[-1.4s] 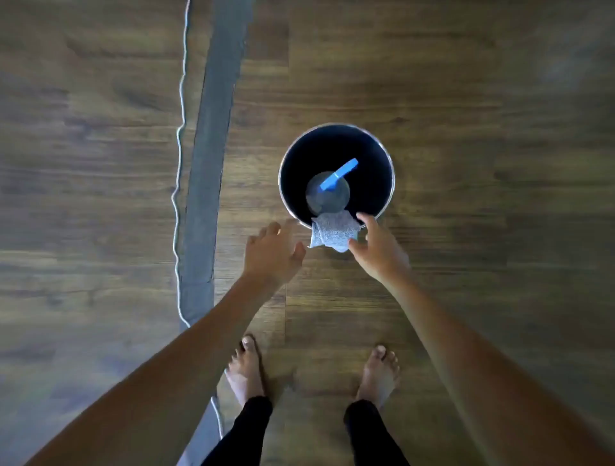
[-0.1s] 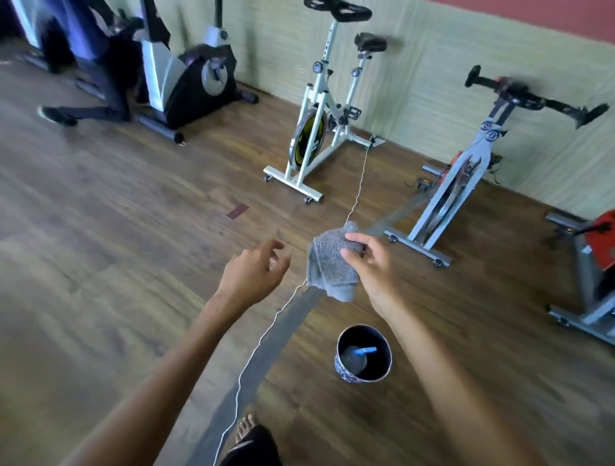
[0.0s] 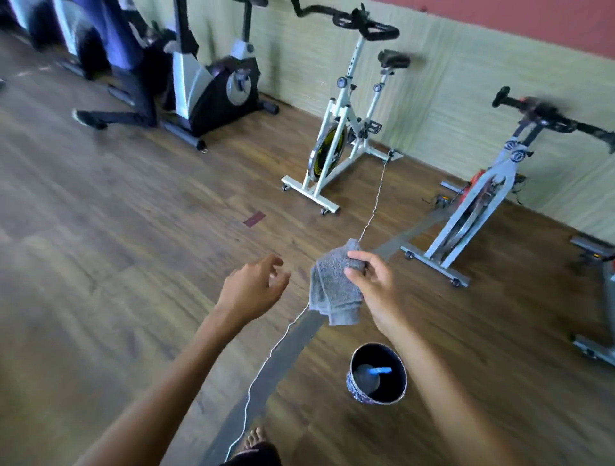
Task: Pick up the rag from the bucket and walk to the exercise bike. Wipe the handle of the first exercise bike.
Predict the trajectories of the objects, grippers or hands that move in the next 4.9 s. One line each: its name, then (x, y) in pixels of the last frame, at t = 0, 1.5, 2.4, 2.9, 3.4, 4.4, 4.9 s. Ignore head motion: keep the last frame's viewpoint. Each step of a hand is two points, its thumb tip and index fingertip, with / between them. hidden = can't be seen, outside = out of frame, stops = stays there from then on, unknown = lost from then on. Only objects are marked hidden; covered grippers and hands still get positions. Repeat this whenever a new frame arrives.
grey cloth rag: (335, 282) (247, 61) outside outside outside outside (297, 5)
left hand: (288, 269)/(282, 262) (221, 56)/(221, 61) (299, 0)/(302, 7) (304, 7)/(309, 16) stops
right hand: (344, 272)/(347, 257) (254, 63)/(253, 53) outside outside outside outside outside/(303, 7)

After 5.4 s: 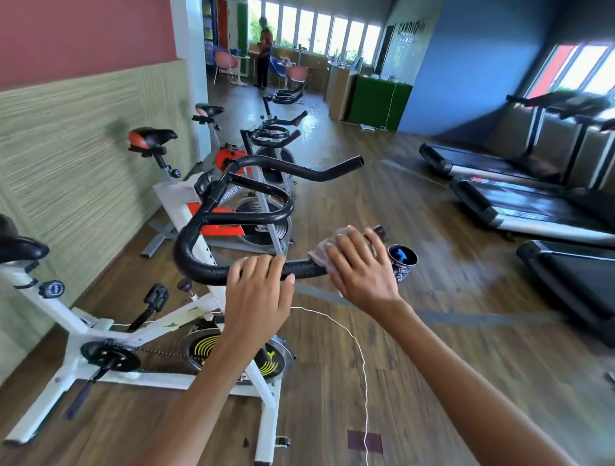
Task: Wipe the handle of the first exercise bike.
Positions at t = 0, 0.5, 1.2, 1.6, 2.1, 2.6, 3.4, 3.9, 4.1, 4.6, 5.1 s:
grey cloth rag: (329, 250) (331, 254) (329, 258) (330, 260) (329, 261) (338, 257) (379, 238) (351, 258) (347, 246) (311, 258) (321, 293)
left hand: (287, 273)/(277, 262) (286, 272)/(277, 263) (287, 273)/(277, 263) (288, 274)/(278, 262) (298, 289)/(288, 254) (292, 281)/(281, 257) (291, 279)/(279, 257) (289, 280)/(280, 256) (288, 281)/(279, 257) (252, 285)/(244, 259) (249, 290)/(246, 262)
right hand: (334, 255)/(339, 241) (340, 250)/(347, 241) (334, 247)/(343, 243) (329, 254)/(338, 247) (331, 268)/(347, 252) (329, 266)/(347, 251) (374, 247)/(401, 223) (333, 267)/(361, 247) (347, 258)/(356, 234) (313, 267)/(321, 242) (334, 299)/(321, 268)

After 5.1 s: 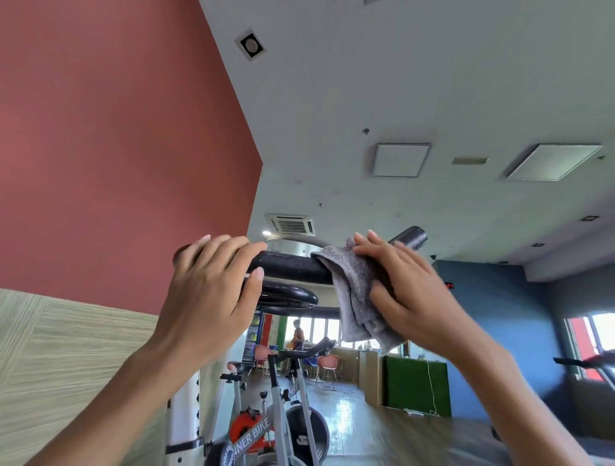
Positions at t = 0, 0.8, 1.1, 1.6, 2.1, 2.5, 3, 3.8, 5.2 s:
grey cloth rag: (356, 291) (324, 293) (340, 275) (313, 264) (323, 264) (281, 259) (214, 265) (196, 274) (314, 263)
left hand: (254, 269)/(257, 250) (292, 270)/(308, 254) (333, 266)/(323, 252) (323, 284)/(313, 248) (332, 286)/(324, 252) (293, 277)/(279, 244) (220, 268)/(194, 237) (187, 270)/(174, 253) (324, 284)/(313, 249)
right hand: (375, 279)/(349, 244) (359, 268)/(348, 248) (383, 261)/(366, 250) (379, 260)/(364, 252) (376, 265)/(362, 256) (371, 263)/(361, 256) (313, 257)/(310, 261) (268, 259)/(292, 260) (382, 247)/(373, 249)

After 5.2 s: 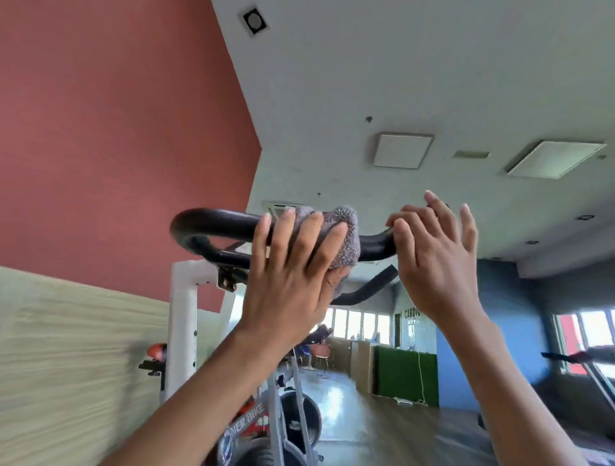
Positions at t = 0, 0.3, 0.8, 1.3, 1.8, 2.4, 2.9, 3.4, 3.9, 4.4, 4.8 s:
grey cloth rag: (329, 236) (333, 245) (331, 241) (317, 238) (281, 233) (231, 233) (212, 244) (209, 243) (211, 229) (238, 230) (317, 253)
left hand: (339, 260)/(328, 221) (343, 247)/(319, 228) (344, 249)/(319, 237) (341, 238)/(315, 245) (293, 214)/(246, 228) (237, 218)/(193, 206) (229, 233)/(205, 225) (231, 240)/(199, 237) (234, 227)/(194, 221) (245, 215)/(218, 221) (325, 244)/(285, 240)
right hand: (406, 220)/(391, 226) (404, 222)/(393, 235) (397, 227)/(395, 240) (391, 212)/(408, 233) (392, 223)/(404, 241) (371, 234)/(399, 251) (379, 246)/(399, 259) (399, 289)/(381, 264) (406, 280)/(377, 256) (396, 277)/(368, 251) (463, 256)/(428, 267)

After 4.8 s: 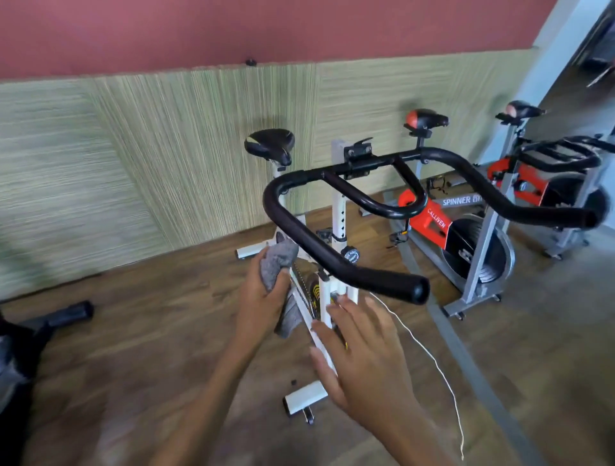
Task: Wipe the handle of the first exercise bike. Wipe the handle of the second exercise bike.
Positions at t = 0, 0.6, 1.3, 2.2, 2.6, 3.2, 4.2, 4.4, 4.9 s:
grey cloth rag: (281, 272) (429, 395) (570, 320) (575, 284) (573, 204) (576, 205) (568, 208) (567, 191) (534, 211)
left hand: (287, 268)/(279, 250) (449, 402)/(448, 377) (585, 318)/(571, 302) (577, 274)/(559, 277) (578, 190)/(572, 192) (586, 195)/(579, 190) (579, 198)/(568, 203) (555, 193)/(567, 182) (531, 210)/(531, 217)
right hand: (317, 341)/(325, 321) (503, 429)/(509, 429) outside (527, 176)/(508, 176) (500, 182)/(467, 190) (496, 183)/(466, 187) (493, 185)/(466, 187) stops

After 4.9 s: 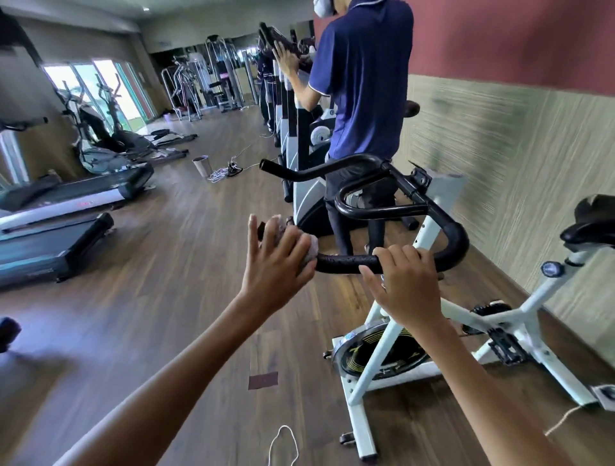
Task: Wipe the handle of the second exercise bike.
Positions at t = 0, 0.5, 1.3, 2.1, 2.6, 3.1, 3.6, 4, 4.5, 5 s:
grey cloth rag: (300, 242) (302, 249) (300, 244) (299, 243) (304, 280) (299, 260) (304, 259) (295, 254) (289, 246) (318, 257)
left hand: (310, 256)/(297, 243) (305, 249)/(293, 240) (298, 255)/(289, 236) (308, 254)/(301, 235) (325, 284)/(287, 265) (309, 262)/(259, 239) (310, 259)/(264, 244) (301, 254)/(258, 235) (296, 255)/(279, 227) (322, 266)/(313, 243)

